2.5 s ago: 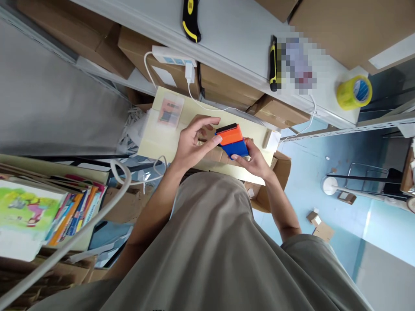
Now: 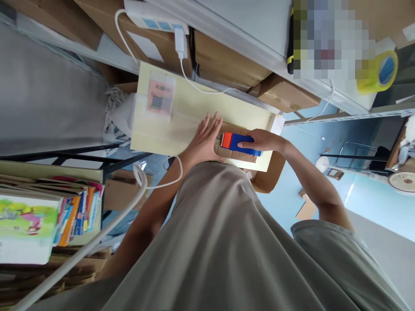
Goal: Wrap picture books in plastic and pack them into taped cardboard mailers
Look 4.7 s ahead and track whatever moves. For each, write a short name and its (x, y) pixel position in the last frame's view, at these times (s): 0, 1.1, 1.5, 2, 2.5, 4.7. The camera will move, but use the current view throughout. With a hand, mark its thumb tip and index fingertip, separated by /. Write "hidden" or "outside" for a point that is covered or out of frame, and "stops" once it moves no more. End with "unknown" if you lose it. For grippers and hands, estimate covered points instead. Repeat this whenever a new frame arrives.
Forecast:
blue and orange tape dispenser: (241, 143) (281, 153) (278, 143) (274, 98) outside outside
cardboard mailer box with white label: (235, 143) (238, 143) (239, 142) (241, 147) (241, 147) (224, 126)
left hand: (227, 157)/(222, 119) (218, 158)/(226, 125) (223, 161)/(226, 126) (271, 93)/(280, 43) (223, 132)/(215, 115) (198, 110)/(198, 110)
right hand: (235, 147)/(246, 147) (276, 155)/(283, 158) (273, 148)/(278, 148) unknown

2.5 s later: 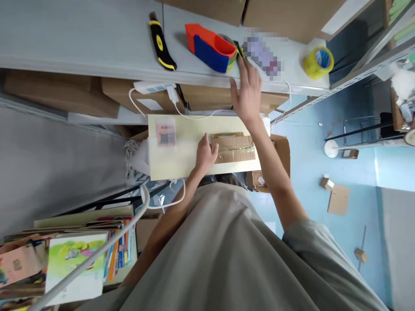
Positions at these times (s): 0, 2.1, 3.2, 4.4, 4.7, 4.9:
cardboard mailer box with white label: (233, 148) (217, 138) (219, 142) (217, 143) (216, 138) (213, 139)
left hand: (217, 142)/(208, 132) (194, 133)/(195, 133) (190, 149)/(188, 149) (207, 159)/(208, 161) (175, 139)/(172, 134) (178, 142)/(166, 133)
right hand: (236, 94)/(241, 76) (243, 131)/(235, 137) (248, 139)/(249, 145) (227, 136)/(223, 124) (225, 141)/(222, 131) (220, 149)/(218, 143)

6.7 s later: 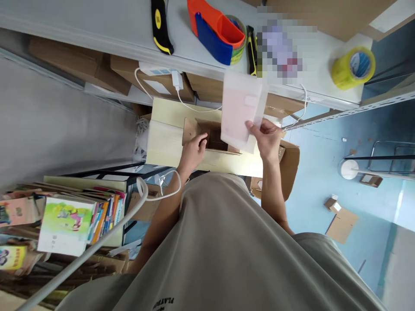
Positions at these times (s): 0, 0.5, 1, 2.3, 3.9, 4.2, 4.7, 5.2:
blue and orange tape dispenser: (217, 31) (217, 31) (217, 31) (217, 31) (217, 30) (211, 95) (215, 139) (216, 152)
pink picture book in plastic sleeve: (243, 111) (213, 133) (209, 142) hidden hidden hidden hidden hidden
left hand: (208, 140)/(209, 134) (206, 153)/(209, 149) (210, 157)/(212, 154) (209, 152)/(201, 131) (201, 86)/(194, 65) (202, 127)/(200, 122) (206, 152)/(205, 147) (206, 141)/(207, 138)
right hand: (246, 122)/(245, 123) (224, 135)/(222, 133) (221, 139)/(219, 141) (234, 132)/(234, 131) (211, 37)/(217, 37) (202, 109)/(211, 106) (208, 147)/(211, 145) (212, 163)/(218, 156)

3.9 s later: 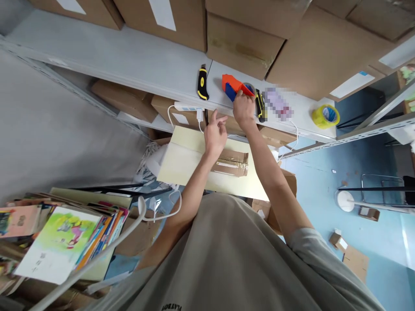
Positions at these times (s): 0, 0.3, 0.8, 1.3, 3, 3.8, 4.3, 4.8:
blue and orange tape dispenser: (236, 89) (230, 125) (230, 156) (230, 167) (235, 160) (243, 162) (267, 167) (258, 166)
left hand: (224, 119)/(221, 107) (222, 146)/(220, 143) (222, 167)/(221, 163) (224, 157)/(223, 156) (211, 153)/(209, 158) (224, 155)/(223, 148) stops
right hand: (233, 92)/(235, 92) (224, 133)/(228, 133) (226, 161)/(225, 163) (227, 176)/(230, 172) (228, 163)/(240, 165) (236, 165)/(243, 168) (261, 169)/(271, 171) (256, 167)/(258, 170)

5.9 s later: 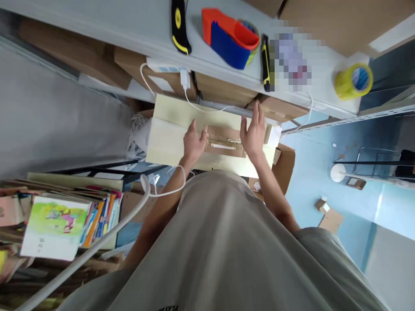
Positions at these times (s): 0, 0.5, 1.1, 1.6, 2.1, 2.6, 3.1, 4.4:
blue and orange tape dispenser: (230, 39) (230, 39) (230, 39) (230, 39) (230, 39) (220, 8) (231, 67) (251, 167)
left hand: (209, 128)/(201, 119) (212, 141)/(210, 147) (208, 145)/(209, 141) (203, 152)/(203, 141) (205, 126)/(205, 121) (199, 137)/(203, 138) (200, 147)/(204, 148) (245, 163)/(240, 154)
right hand: (242, 116)/(250, 100) (242, 144)/(249, 139) (254, 151)/(250, 150) (243, 159)/(241, 152) (238, 80)/(241, 67) (226, 27)/(219, 2) (219, 86)/(240, 76) (251, 176)/(253, 172)

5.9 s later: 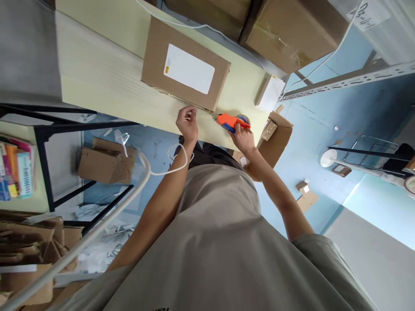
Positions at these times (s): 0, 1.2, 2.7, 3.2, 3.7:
blue and orange tape dispenser: (233, 123) (211, 131) (198, 125) (237, 134) (240, 104)
cardboard mailer box with white label: (186, 68) (183, 69) hidden (202, 82) (200, 85)
left hand: (195, 106)/(194, 109) (186, 94)/(170, 85) unknown
right hand: (230, 131)/(235, 126) (213, 141)/(211, 137) (204, 129)/(198, 126) (239, 141)/(235, 135) (237, 111)/(239, 103)

